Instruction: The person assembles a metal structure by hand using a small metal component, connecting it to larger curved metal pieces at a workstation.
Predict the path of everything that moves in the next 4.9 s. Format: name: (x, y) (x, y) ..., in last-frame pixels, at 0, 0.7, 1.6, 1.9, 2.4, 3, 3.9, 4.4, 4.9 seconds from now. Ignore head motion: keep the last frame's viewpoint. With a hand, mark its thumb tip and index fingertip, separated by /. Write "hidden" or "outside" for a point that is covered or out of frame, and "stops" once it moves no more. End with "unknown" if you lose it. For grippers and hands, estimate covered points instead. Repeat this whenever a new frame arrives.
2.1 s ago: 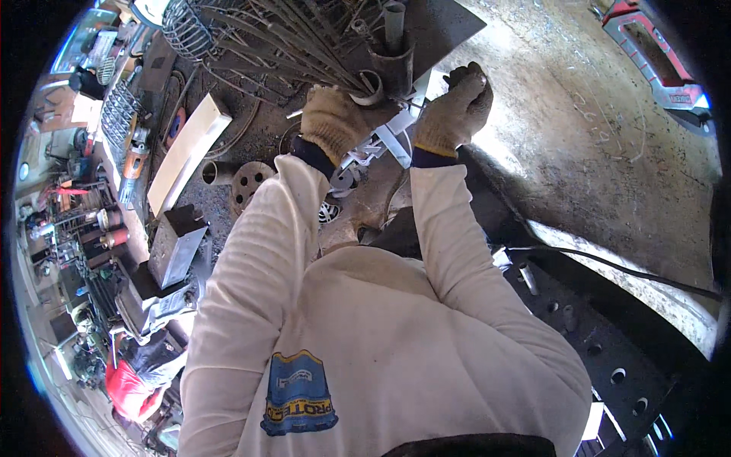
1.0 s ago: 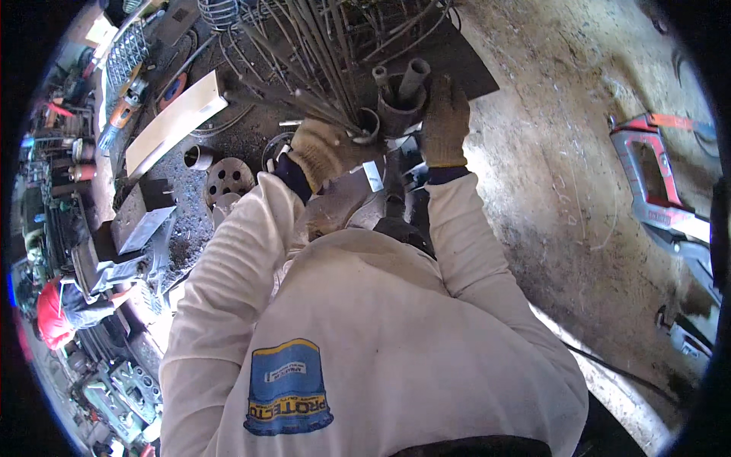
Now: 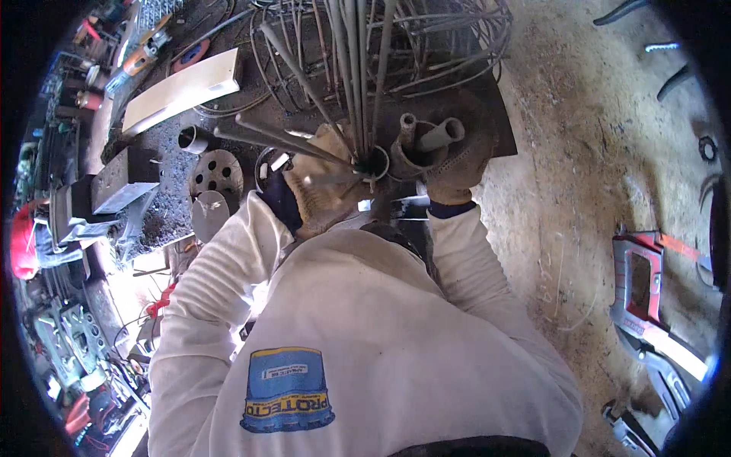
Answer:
short bent metal rod: hidden hidden hidden (397, 242) (401, 232) (403, 200) (395, 173) stops
left hand: (376, 170)/(386, 150) (374, 174)/(399, 147) (394, 258)/(393, 242) (363, 237)/(369, 225) (362, 214)/(365, 205) (344, 200)/(341, 193) (360, 171)/(354, 153) (353, 131)/(357, 113) (364, 127)/(374, 120)
right hand: (431, 119)/(456, 102) (439, 170)/(426, 175) (388, 246)/(393, 235) (451, 235)/(437, 214) (427, 239)/(413, 221) (427, 201)/(418, 206) (415, 165)/(407, 165) stops

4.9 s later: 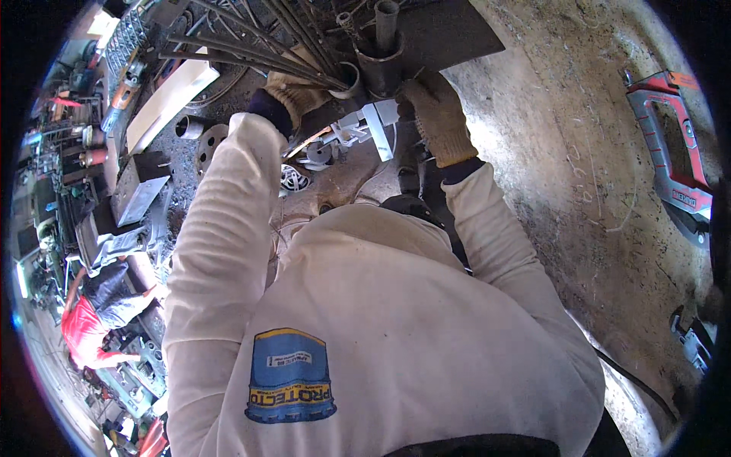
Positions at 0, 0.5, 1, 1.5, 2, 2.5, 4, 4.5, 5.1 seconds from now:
left hand: (341, 66)/(352, 59) (322, 82)/(332, 64) unknown
right hand: (405, 85)/(400, 86) (409, 86)/(403, 87) (410, 80)/(402, 83) (407, 78)/(402, 80) (410, 76)/(401, 80) (416, 67)/(407, 69) (426, 25)/(407, 19) (405, 31)/(372, 32) (389, 11)/(354, 24)

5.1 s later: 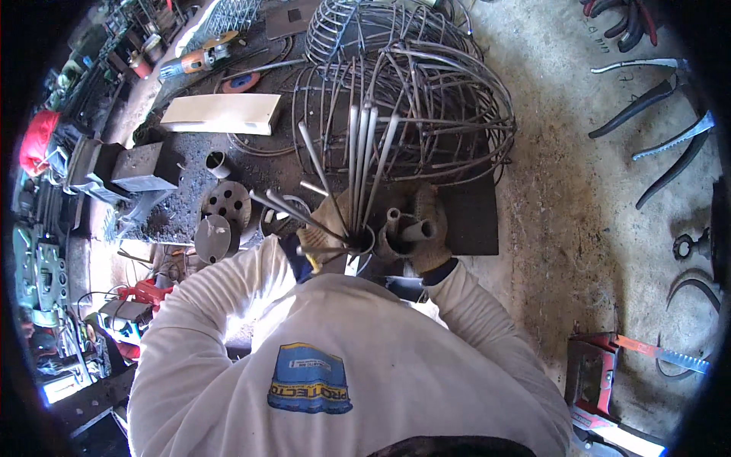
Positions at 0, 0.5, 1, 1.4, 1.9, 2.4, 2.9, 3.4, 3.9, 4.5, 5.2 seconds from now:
short bent metal rod: hidden hidden hidden (413, 288) (367, 306) (353, 303) (358, 298) (365, 296) (361, 296) (370, 294) (399, 273)
left hand: (358, 211)/(361, 198) (356, 208)/(364, 204) (354, 195)/(364, 195) (324, 252)/(329, 238) (334, 288)/(347, 280) (332, 278)/(336, 279) (325, 272)/(325, 261) (342, 296)/(344, 294) (359, 287)/(353, 290) (367, 279)/(365, 294) (354, 293)/(346, 301)
right hand: (431, 185)/(398, 178) (458, 235)/(447, 227) (399, 249)/(401, 238) (408, 292)/(435, 267) (386, 301)/(399, 277) (363, 310)/(375, 288) (372, 290)/(360, 295) (374, 292)/(363, 295) (357, 308)/(364, 300) (372, 307)/(377, 294) (411, 290)/(412, 282)

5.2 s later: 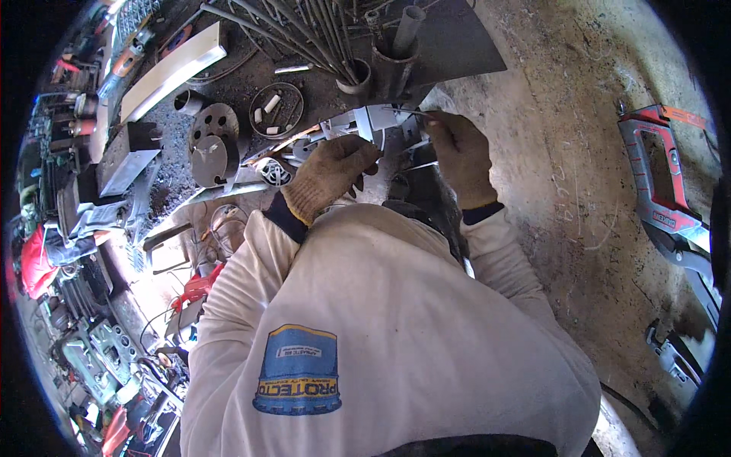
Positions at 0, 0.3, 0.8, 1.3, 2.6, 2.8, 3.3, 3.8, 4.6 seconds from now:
short bent metal rod: (413, 112) (382, 138) (401, 109) (392, 108) (389, 102) (390, 101) (393, 101) (410, 95) hidden
left hand: (376, 148)/(372, 164) (376, 132)/(384, 143) (389, 112)/(392, 116) (380, 126)/(382, 128) (370, 109)/(362, 96) (373, 107)/(368, 93) (392, 117)/(373, 89) (391, 109)/(365, 86) (395, 106)/(375, 82)
right hand: (433, 124)/(431, 118) (397, 157)/(394, 136) (420, 110)/(412, 115) (407, 94)/(406, 95) (406, 88)/(401, 97) (409, 86)/(401, 96) (413, 76)/(404, 78) (449, 69)/(448, 59) (448, 50)/(400, 39)

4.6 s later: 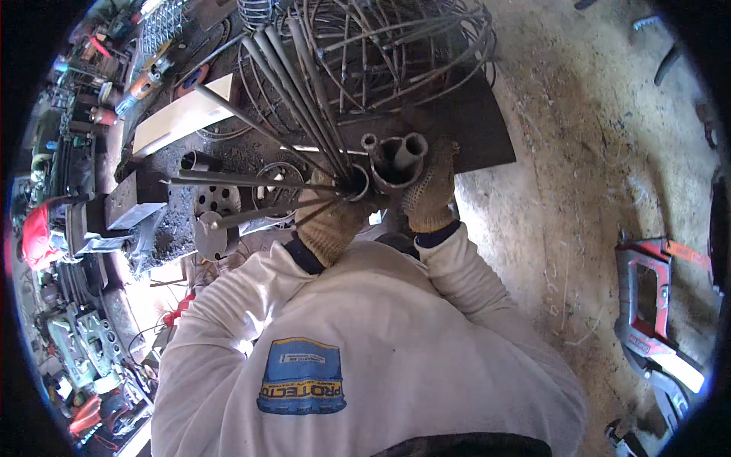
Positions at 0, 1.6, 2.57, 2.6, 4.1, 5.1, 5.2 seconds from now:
short bent metal rod: hidden hidden (433, 214) (433, 216) (392, 214) (393, 193) (393, 191)
left hand: (394, 200)/(378, 172) (373, 187)/(370, 177) (360, 239)/(359, 223) (365, 242)/(366, 230) (378, 212)/(385, 216) (368, 204)/(353, 184) (380, 210)/(362, 183)
right hand: (456, 141)/(410, 121) (406, 131)/(391, 112) (425, 221)/(426, 219) (425, 227)/(424, 224) (413, 217)/(407, 217) (414, 174)/(407, 175) (415, 174)/(407, 173)

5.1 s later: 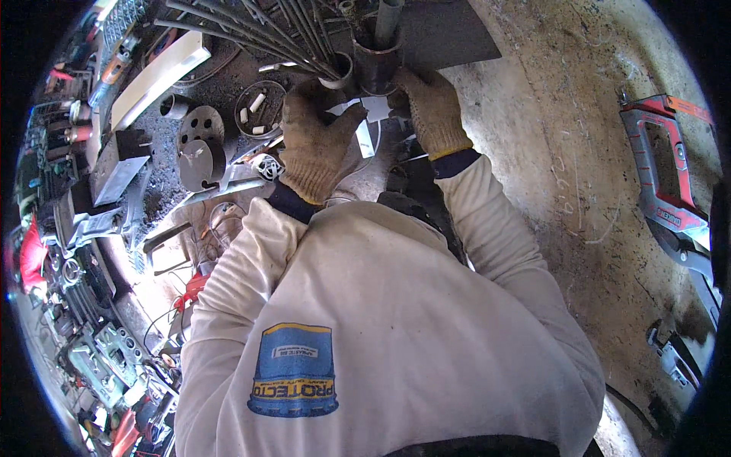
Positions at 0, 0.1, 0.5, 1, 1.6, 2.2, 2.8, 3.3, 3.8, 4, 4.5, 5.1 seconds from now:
left hand: (357, 107)/(338, 90) (369, 100)/(347, 81) (376, 107)/(359, 80) (379, 93)/(356, 73) (379, 99)/(346, 67) (381, 98)/(348, 68) (378, 101)/(357, 86) (376, 102)/(353, 86) (339, 82)/(355, 78) (364, 84)/(361, 76) (383, 102)/(357, 81) (365, 94)/(350, 78)
right hand: (399, 71)/(392, 76) (400, 72)/(392, 76) (399, 72)/(392, 70) (395, 72)/(389, 72) (398, 71)/(392, 75) (399, 67)/(394, 74) (439, 27)/(412, 13) (397, 41)/(396, 28) (399, 42)/(365, 40) (389, 36)/(357, 39) (419, 72)/(420, 58) (392, 49)/(382, 40)

